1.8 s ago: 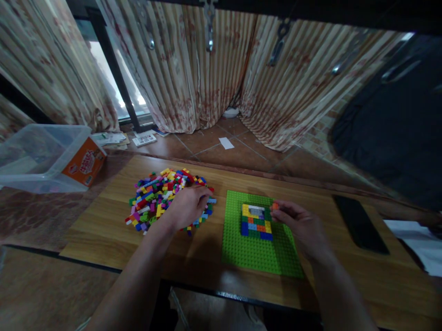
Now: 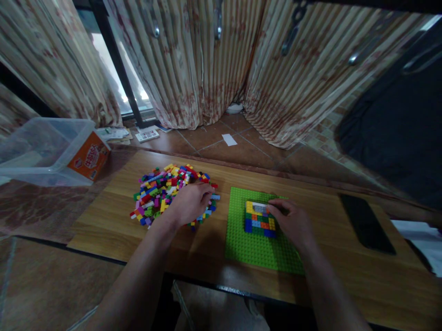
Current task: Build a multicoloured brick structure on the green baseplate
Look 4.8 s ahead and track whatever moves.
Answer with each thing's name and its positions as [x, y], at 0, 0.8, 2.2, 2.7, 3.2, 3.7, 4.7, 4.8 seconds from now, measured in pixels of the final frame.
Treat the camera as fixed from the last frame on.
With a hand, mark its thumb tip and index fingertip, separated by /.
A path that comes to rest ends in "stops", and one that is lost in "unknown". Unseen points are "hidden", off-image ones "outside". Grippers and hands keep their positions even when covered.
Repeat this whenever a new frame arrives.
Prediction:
dark green brick: hidden [213, 204] [213, 207] [242, 198] [266, 202] hidden hidden hidden
right hand: [269, 206]/[267, 205] [262, 204]/[257, 202] [215, 210]/[211, 207] [243, 201]/[241, 194] [266, 205]/[262, 199] [256, 207]/[251, 206] stops

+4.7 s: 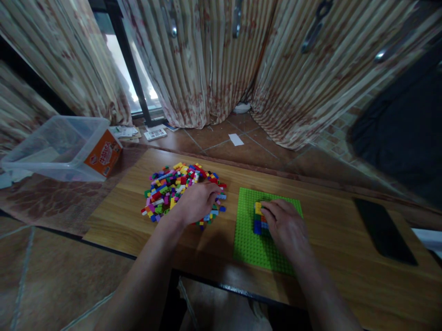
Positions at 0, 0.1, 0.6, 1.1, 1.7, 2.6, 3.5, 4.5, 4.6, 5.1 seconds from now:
long light blue brick: [211, 212] [211, 212] [211, 212] [211, 212] [211, 212] [211, 212] [211, 212] [227, 200] [228, 201] [234, 204]
left hand: [217, 194]/[222, 200] [217, 194]/[222, 201] [218, 195]/[221, 202] [217, 195]/[221, 201] [217, 196]/[220, 203] [216, 194]/[220, 200] [201, 196]/[207, 199] [220, 199]/[226, 200] [223, 201]/[229, 202] [228, 203]/[230, 208]
right hand: [263, 209]/[258, 206] [263, 208]/[259, 207] [269, 207]/[265, 202] [271, 206]/[269, 206] [267, 206]/[264, 208] [313, 196]/[311, 196] [223, 217]/[214, 212] [236, 207]/[230, 203] [235, 207]/[230, 203] [229, 208]/[231, 201]

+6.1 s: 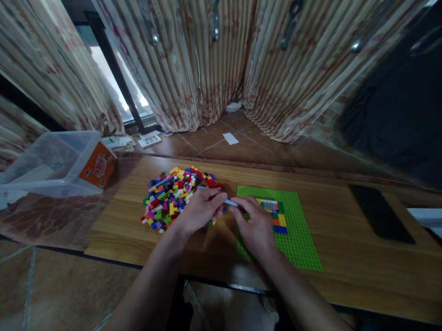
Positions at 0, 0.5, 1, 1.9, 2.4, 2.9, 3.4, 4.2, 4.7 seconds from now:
long light blue brick: [231, 202] [272, 207] [269, 210] [272, 209] [272, 209] [271, 210] stops
left hand: [230, 195]/[223, 211] [247, 207]/[246, 214] [255, 216]/[256, 217] [259, 220]/[263, 207] [260, 223]/[263, 209] [261, 225]/[263, 210] [228, 189]/[228, 181] [196, 172]/[198, 166] [175, 167]/[177, 163]
right hand: [233, 208]/[229, 200] [282, 209]/[276, 205] [277, 211]/[273, 210] [282, 207]/[283, 205] [278, 207]/[279, 208] [279, 206]/[278, 206] [301, 195]/[300, 195] [231, 231]/[225, 226] [201, 237]/[194, 230]

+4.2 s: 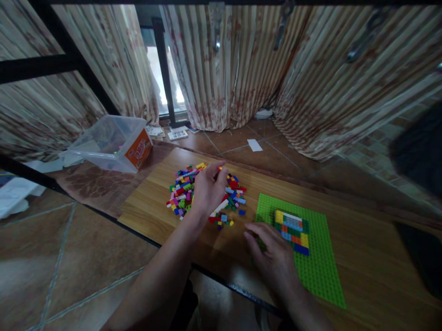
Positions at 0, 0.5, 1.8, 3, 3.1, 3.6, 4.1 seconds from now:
lime green brick: hidden hidden hidden [323, 221] [322, 222] [301, 229] [291, 228]
left hand: [226, 170]/[227, 164] [209, 162]/[210, 158] [230, 190]/[239, 187] [268, 213]/[272, 209] [268, 215]/[273, 211] [277, 225]/[276, 218] [275, 225]/[276, 220]
right hand: [249, 235]/[243, 228] [217, 232]/[212, 224] [258, 214]/[250, 209] [321, 219]/[325, 211] [321, 224]/[326, 216] [303, 234]/[297, 227] [297, 233]/[290, 228]

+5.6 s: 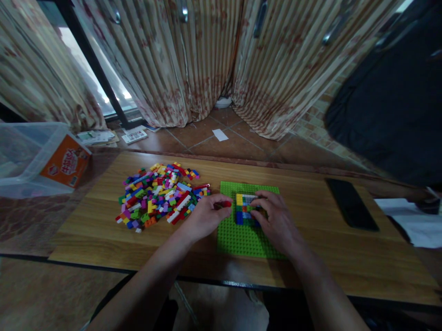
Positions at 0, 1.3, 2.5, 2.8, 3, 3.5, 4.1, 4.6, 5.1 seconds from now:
red brick: [227, 203] [234, 206] [242, 209] stops
left hand: [233, 211]/[236, 206] [234, 209]/[237, 206] [237, 205]/[240, 210] [236, 205]/[239, 209] [236, 205]/[238, 211] [233, 202]/[237, 210] [183, 186]/[189, 189] [150, 186]/[158, 176] [154, 183]/[159, 182]
right hand: [253, 210]/[249, 208] [251, 210]/[246, 210] [251, 206]/[249, 198] [248, 207]/[248, 199] [247, 207]/[247, 199] [271, 195]/[270, 191] [270, 196]/[268, 194] [265, 198]/[264, 197] [264, 198]/[262, 197]

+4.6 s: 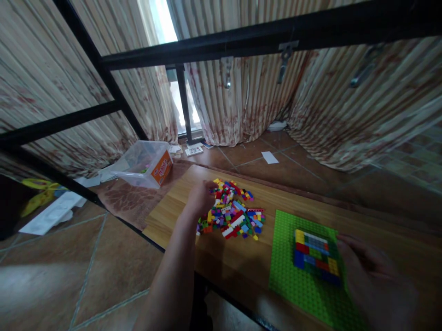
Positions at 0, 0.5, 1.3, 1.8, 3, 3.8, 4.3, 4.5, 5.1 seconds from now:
red brick: hidden hidden [295, 241] [288, 237] [303, 241] [334, 259] [327, 255] stops
left hand: [212, 195]/[218, 189] [217, 194]/[219, 193] [307, 251]/[303, 241] [300, 245]/[295, 244] [304, 243]/[298, 237] [302, 247]/[301, 247] stops
right hand: [342, 244]/[336, 242] [341, 243]/[335, 241] [305, 246]/[302, 241] [297, 245]/[294, 243] [312, 247]/[305, 239] [338, 264]/[332, 258] [332, 261]/[324, 253] [335, 261]/[328, 252] [352, 251]/[346, 248]

